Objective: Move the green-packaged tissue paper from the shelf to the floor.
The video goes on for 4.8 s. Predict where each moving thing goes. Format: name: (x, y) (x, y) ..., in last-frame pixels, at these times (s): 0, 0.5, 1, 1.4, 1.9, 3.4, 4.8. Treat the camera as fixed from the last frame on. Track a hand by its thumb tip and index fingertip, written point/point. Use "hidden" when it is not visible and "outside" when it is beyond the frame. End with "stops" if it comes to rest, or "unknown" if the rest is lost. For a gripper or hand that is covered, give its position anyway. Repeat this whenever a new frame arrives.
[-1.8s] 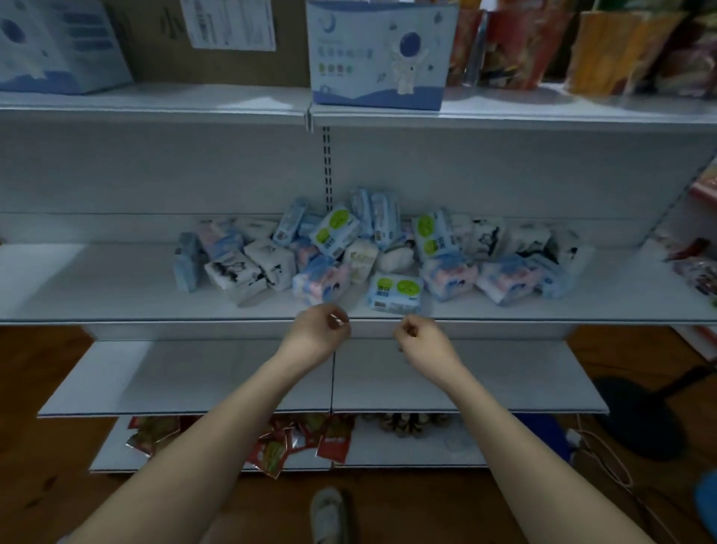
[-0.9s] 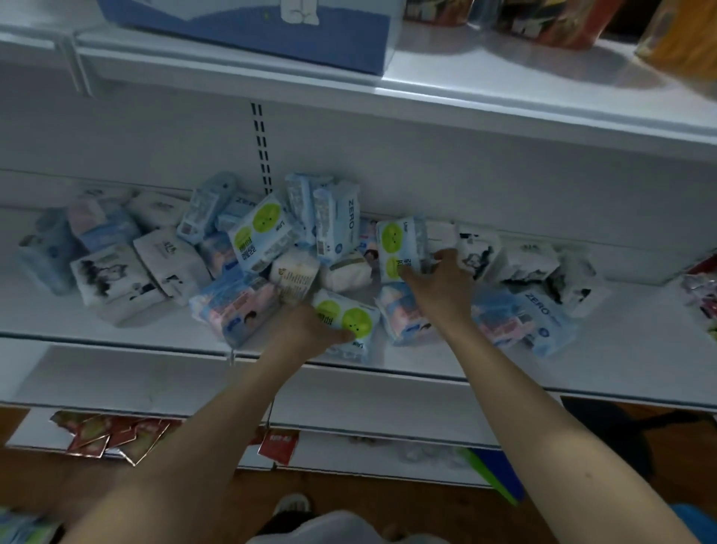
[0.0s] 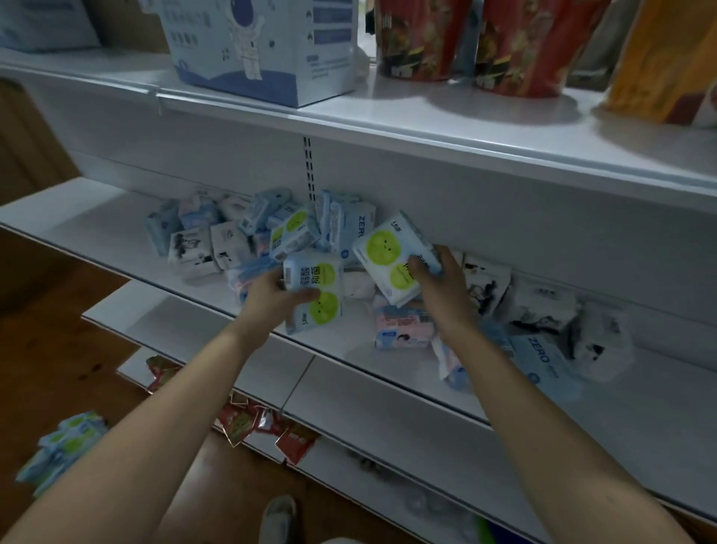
blue tissue pack with green circles: (314, 289) (132, 348) outside outside outside (43, 475) outside
blue tissue pack with green circles: (395, 257) (226, 303) outside outside outside (56, 449) hidden
left hand: (316, 293)/(309, 278) (137, 343)/(126, 325) outside outside outside (29, 469)/(11, 482) outside
right hand: (413, 258)/(414, 253) (235, 307)/(248, 295) outside outside outside (55, 434)/(53, 434) outside

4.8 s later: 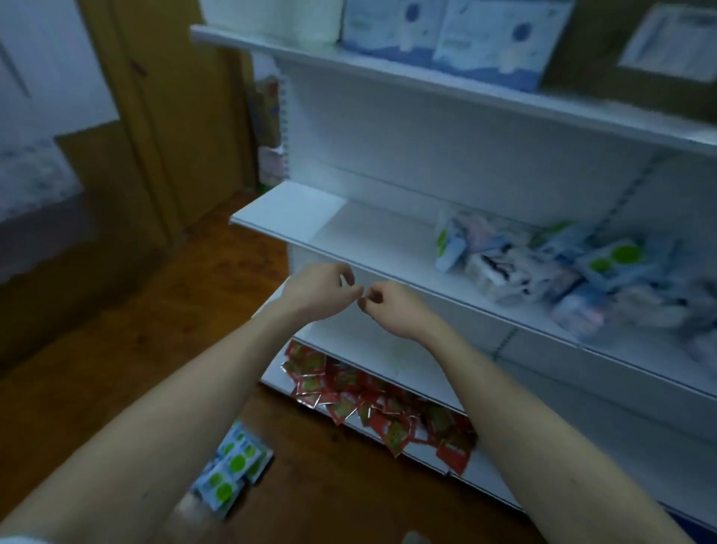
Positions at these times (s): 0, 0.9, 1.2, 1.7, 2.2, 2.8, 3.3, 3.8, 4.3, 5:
blue tissue pack with green circles: (614, 264) (614, 264) (614, 264) (633, 262) (620, 264) (681, 246) (664, 299) (581, 438) outside (235, 504)
blue tissue pack with green circles: hidden (684, 270) (684, 270) (684, 270) (684, 262) outside (713, 307) (594, 400) (420, 484) (298, 430)
left hand: (364, 284)/(353, 282) outside outside (652, 285)/(637, 259) (641, 283)/(623, 238) (704, 247)/(688, 197) (672, 298)/(643, 270) (577, 412)/(547, 428) outside (240, 507)/(203, 519)
right hand: (360, 300)/(376, 314) outside outside (707, 288)/outside (666, 279)/(699, 254) outside outside (630, 412)/(608, 391) (442, 489)/(437, 468) (304, 429)/(298, 416)

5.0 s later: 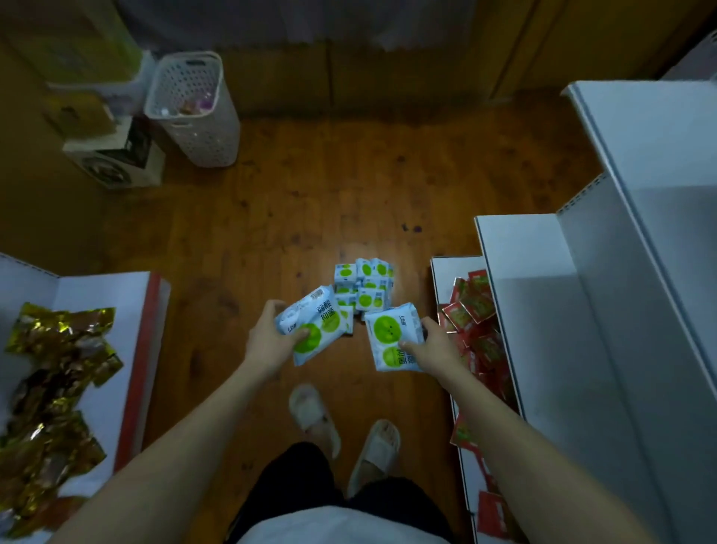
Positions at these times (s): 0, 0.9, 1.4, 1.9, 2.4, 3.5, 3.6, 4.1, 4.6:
blue tissue pack with green circles: (311, 324) (349, 298) (348, 291) (347, 295) stops
blue tissue pack with green circles: (395, 338) (372, 301) stops
left hand: (310, 330)/(290, 307) (346, 301)/(337, 298) (351, 290)/(338, 284) (385, 240)/(378, 245) (490, 253)/(485, 251) outside outside outside outside
right hand: (398, 344)/(406, 329) (372, 326)/(372, 322) (377, 301)/(379, 303) (406, 248)/(415, 255) (494, 275)/(487, 295) outside outside outside outside

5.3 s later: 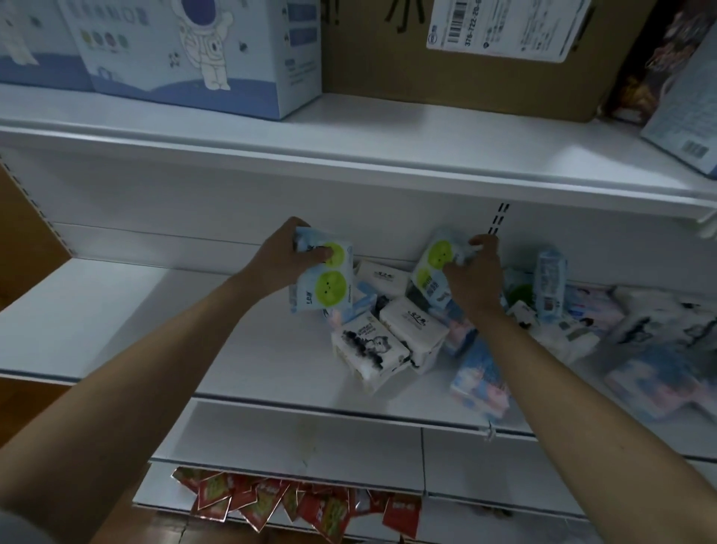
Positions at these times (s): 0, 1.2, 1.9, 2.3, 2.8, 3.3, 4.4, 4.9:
blue tissue pack with green circles: (322, 270) outside outside outside outside outside outside outside
blue tissue pack with green circles: (439, 270) (272, 527) outside outside outside outside stops
left hand: (333, 251)/(311, 241) outside outside outside outside outside outside outside
right hand: (451, 268)/(467, 246) (271, 534)/(264, 512) outside outside outside outside outside outside

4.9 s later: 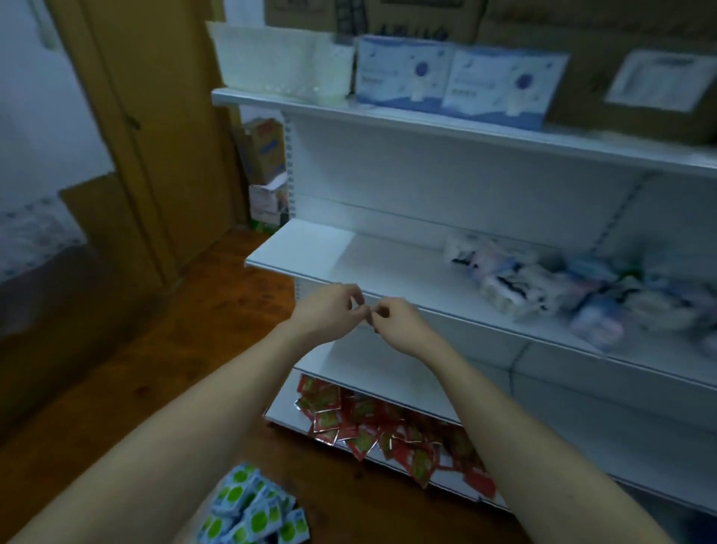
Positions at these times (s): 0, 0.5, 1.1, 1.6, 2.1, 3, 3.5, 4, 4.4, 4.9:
blue tissue pack with green circles: (592, 270) (592, 270) (592, 270) (592, 270) (602, 270) (615, 282) (506, 422) outside outside outside
blue tissue pack with green circles: hidden (663, 264) (663, 264) (663, 264) (667, 257) (683, 280) (572, 392) (369, 533) (320, 487) (277, 487)
left hand: (371, 303)/(362, 302) (637, 340)/(621, 340) outside (623, 285)/(618, 276) (600, 285)/(597, 258) (632, 273)/(607, 257) (529, 430)/(491, 410) outside outside outside
right hand: (369, 310)/(376, 328) (648, 360)/(663, 383) outside (680, 294)/(690, 291) (652, 270)/(674, 262) (689, 281)/(682, 274) (576, 410)/(569, 382) (380, 536)/(376, 516) (323, 487)/(328, 471) (287, 485)/(288, 477)

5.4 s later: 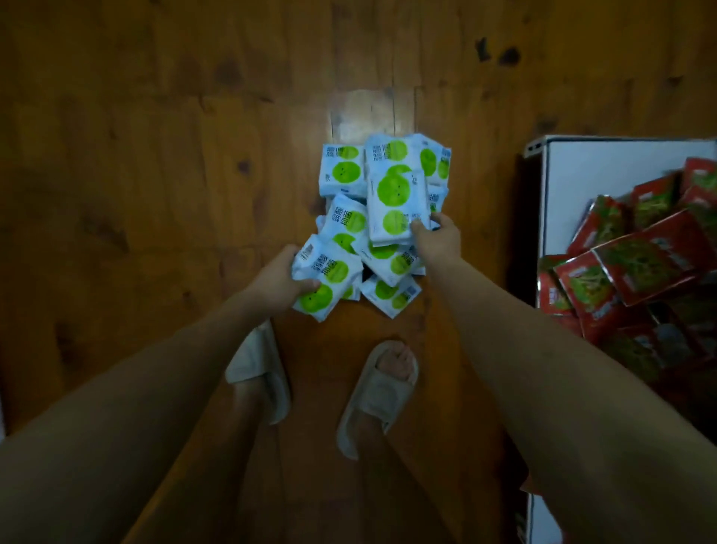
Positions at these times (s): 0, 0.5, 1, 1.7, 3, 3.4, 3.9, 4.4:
blue tissue pack with green circles: (326, 276) (338, 227) (344, 227) hidden hidden hidden hidden hidden
blue tissue pack with green circles: (398, 205) (415, 206) (415, 206) hidden hidden hidden hidden hidden
left hand: (318, 284)/(307, 264) (330, 232)/(316, 222) (340, 215)/(302, 190) unknown
right hand: (414, 218)/(426, 218) (380, 277)/(376, 280) (388, 261)/(383, 268) unknown

